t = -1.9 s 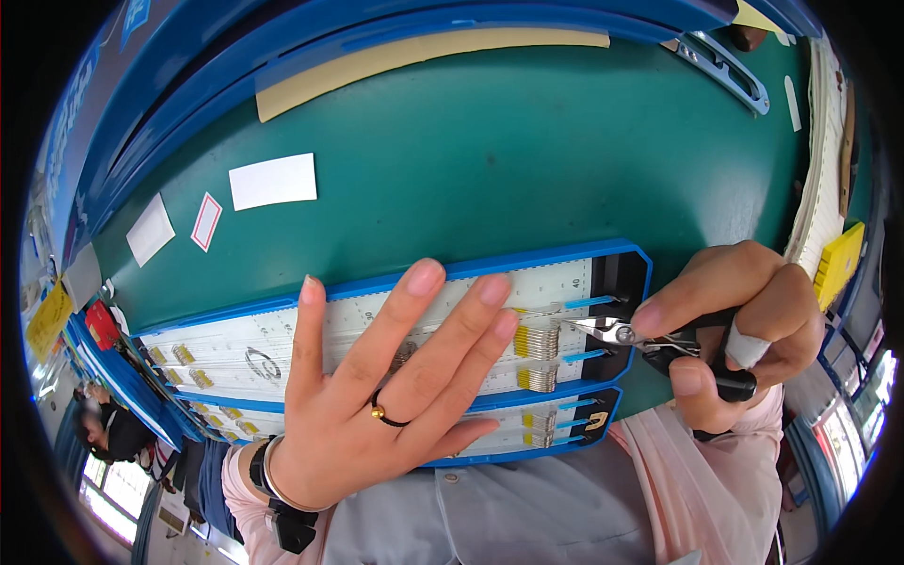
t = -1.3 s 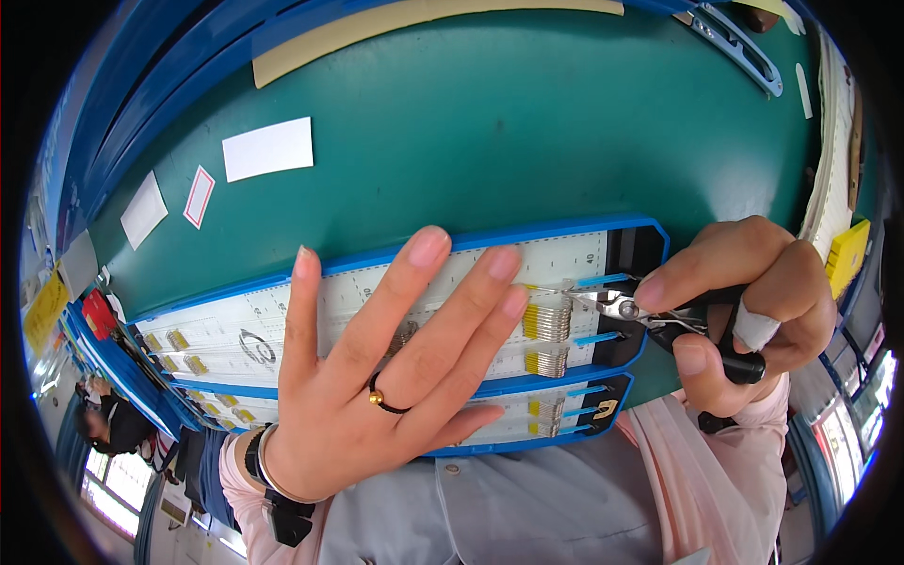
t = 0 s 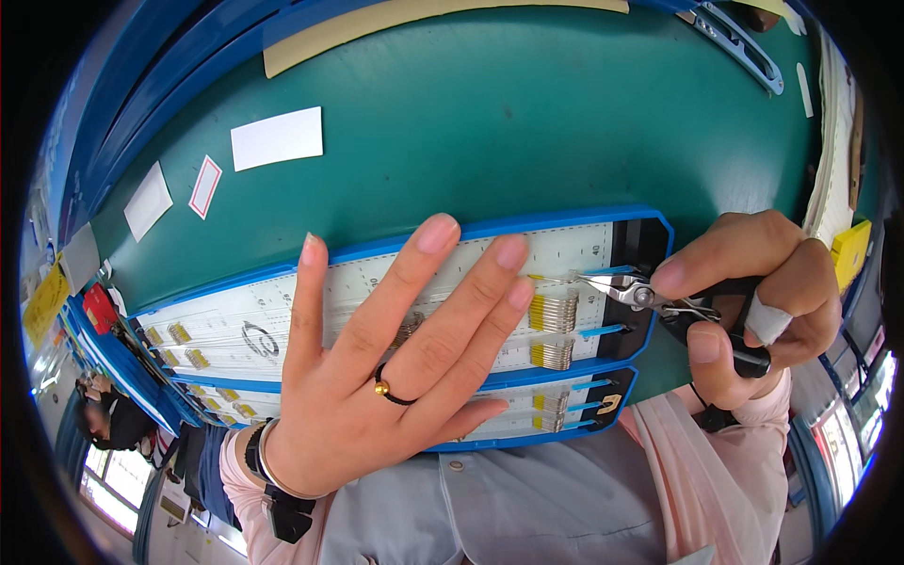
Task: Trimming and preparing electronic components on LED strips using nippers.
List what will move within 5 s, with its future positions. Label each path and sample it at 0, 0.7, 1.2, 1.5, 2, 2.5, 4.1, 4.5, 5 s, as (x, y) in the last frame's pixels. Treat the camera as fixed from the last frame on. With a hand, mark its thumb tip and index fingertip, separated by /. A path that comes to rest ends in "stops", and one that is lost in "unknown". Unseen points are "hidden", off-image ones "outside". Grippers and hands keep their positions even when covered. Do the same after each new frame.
black-handled nippers: (684, 307) (724, 278) (725, 266) (718, 277) stops
right hand: (684, 352)/(754, 314) (739, 291)/(791, 278) (671, 289)/(747, 260) (568, 438)/(581, 443) (545, 342)/(550, 337) (558, 257)/(562, 245) (563, 258)/(563, 239) (594, 311)/(593, 293) (605, 319)/(603, 304)

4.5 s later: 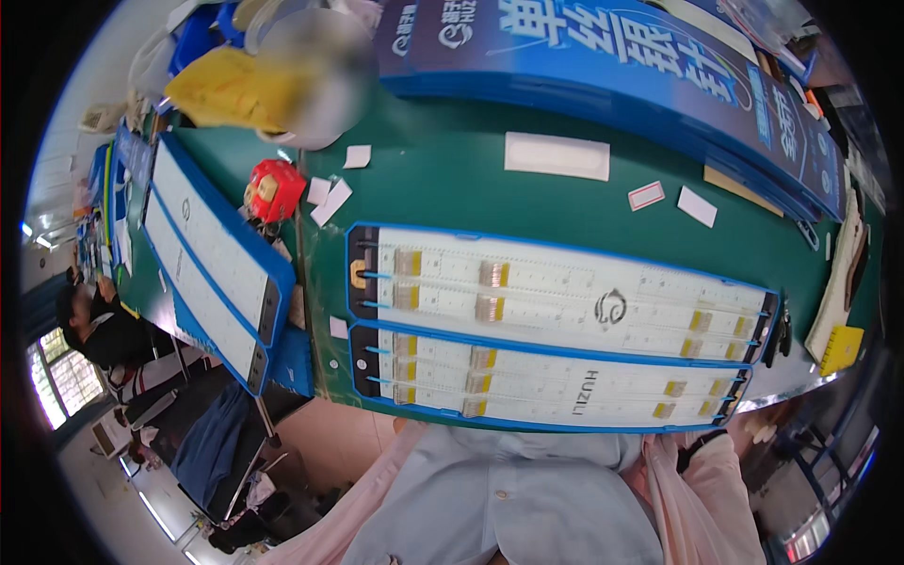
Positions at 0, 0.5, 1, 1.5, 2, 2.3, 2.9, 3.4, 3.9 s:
left hand: (432, 397)/(413, 378) (439, 402)/(418, 382) (442, 406)/(421, 382) (520, 462)/(546, 438) (523, 455)/(545, 435) (547, 392)/(539, 372) (535, 421)/(549, 406) (532, 419)/(527, 383) (515, 395)/(521, 374)
right hand: (663, 390)/(662, 379) (667, 400)/(664, 390) (640, 405)/(653, 372) (604, 456)/(584, 452) (612, 455)/(595, 451) (610, 462)/(602, 446) (580, 449)/(570, 414) (577, 450)/(562, 413) (571, 449)/(569, 410)

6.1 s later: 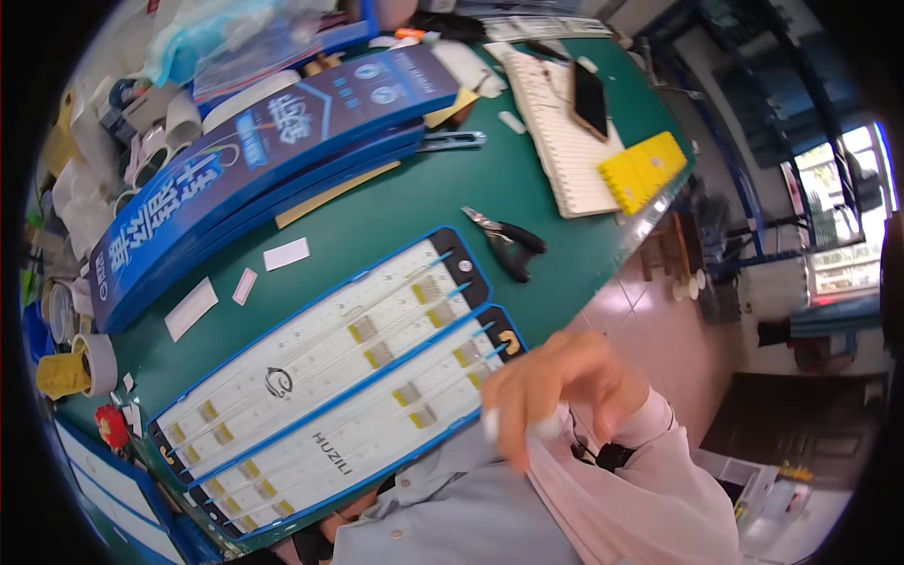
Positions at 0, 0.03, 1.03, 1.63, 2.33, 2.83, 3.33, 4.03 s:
thin fishing line with hooks: hidden hidden hidden hidden (827, 435) (721, 343) (618, 227) (597, 277)
left hand: (390, 466)/(388, 443) (390, 465)/(388, 442) (453, 496)/(468, 475) (483, 495)/(506, 468) (618, 434)/(648, 325) (454, 497)/(456, 453) (275, 518)/(285, 509) (367, 515)/(361, 512)
right hand: (613, 438)/(558, 439) (618, 398)/(578, 398) (643, 208)/(639, 195) (645, 199)/(642, 193) (840, 444)/(840, 407) (748, 337)/(725, 331) (621, 222)/(612, 222) (587, 260)/(580, 258)

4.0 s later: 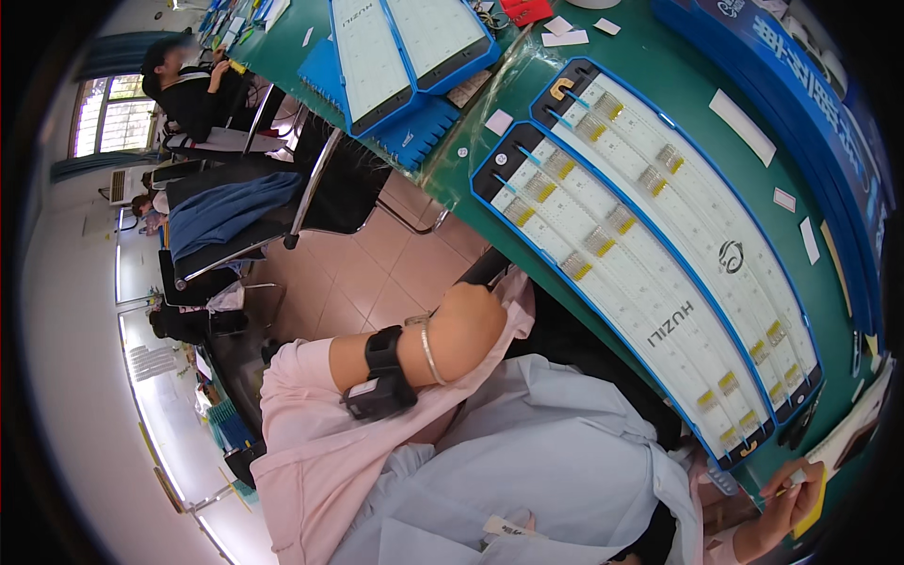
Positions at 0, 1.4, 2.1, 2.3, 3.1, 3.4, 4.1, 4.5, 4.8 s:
thin fishing line with hooks: (784, 490) (775, 488) hidden hidden hidden hidden (807, 484) (803, 355) (787, 313)
left hand: (512, 324)/(510, 316) (165, 370)/(195, 337) unknown

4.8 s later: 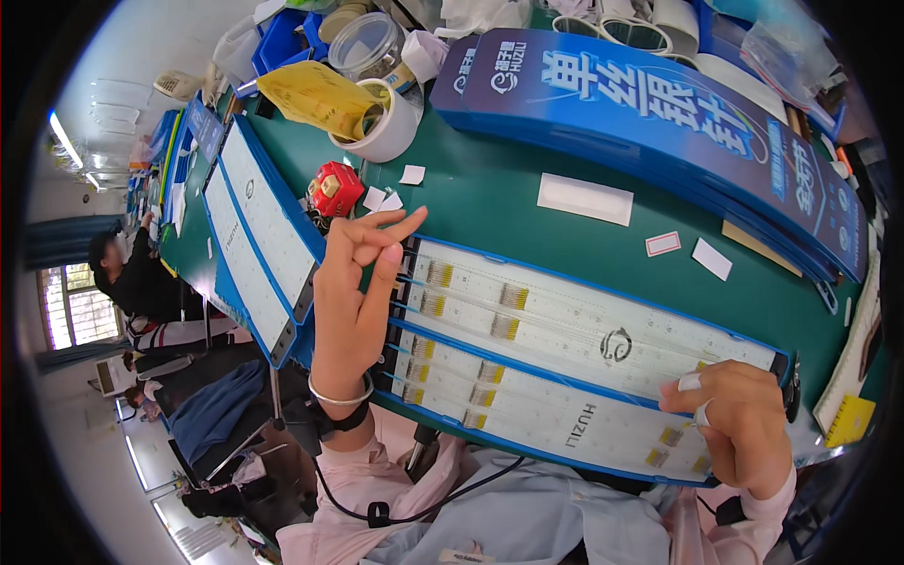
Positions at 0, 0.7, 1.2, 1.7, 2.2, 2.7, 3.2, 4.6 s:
left hand: (393, 244)/(389, 239) (389, 256)/(366, 227) (389, 260)/(371, 233) (389, 258)/(375, 236) (386, 259)/(369, 241) (392, 253)/(380, 240) (388, 257)/(375, 246) (388, 259)/(361, 236)
right hand: (694, 422)/(706, 419) (660, 425)/(684, 434) (655, 428)/(675, 432) (657, 436)/(674, 437) (653, 442)/(661, 435) (654, 446)/(662, 440) (656, 448)/(662, 441) (656, 444)/(666, 434)

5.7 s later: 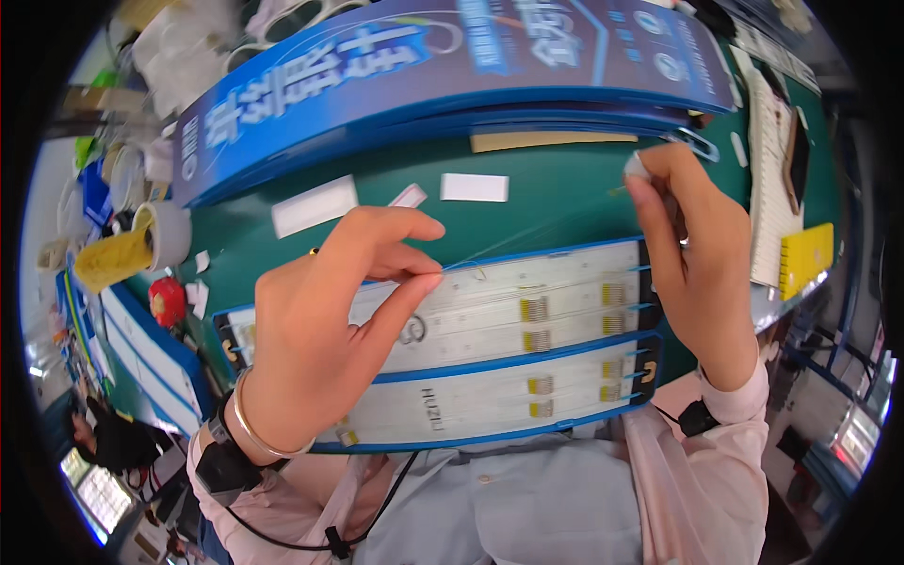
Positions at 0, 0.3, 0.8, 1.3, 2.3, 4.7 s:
black-handled nippers: (690, 273) (690, 273) (690, 273) (717, 279) (608, 279) (608, 289)
left hand: (419, 285)/(418, 227) (464, 269)/(467, 214) (487, 265)/(491, 210) (490, 277)/(488, 253) (484, 286)/(477, 270) unknown
right hand: (630, 198)/(640, 186) (687, 221)/(706, 194) (706, 309)/(744, 251) (700, 293)/(762, 262) (603, 322)/(647, 267) (608, 302)/(650, 279)

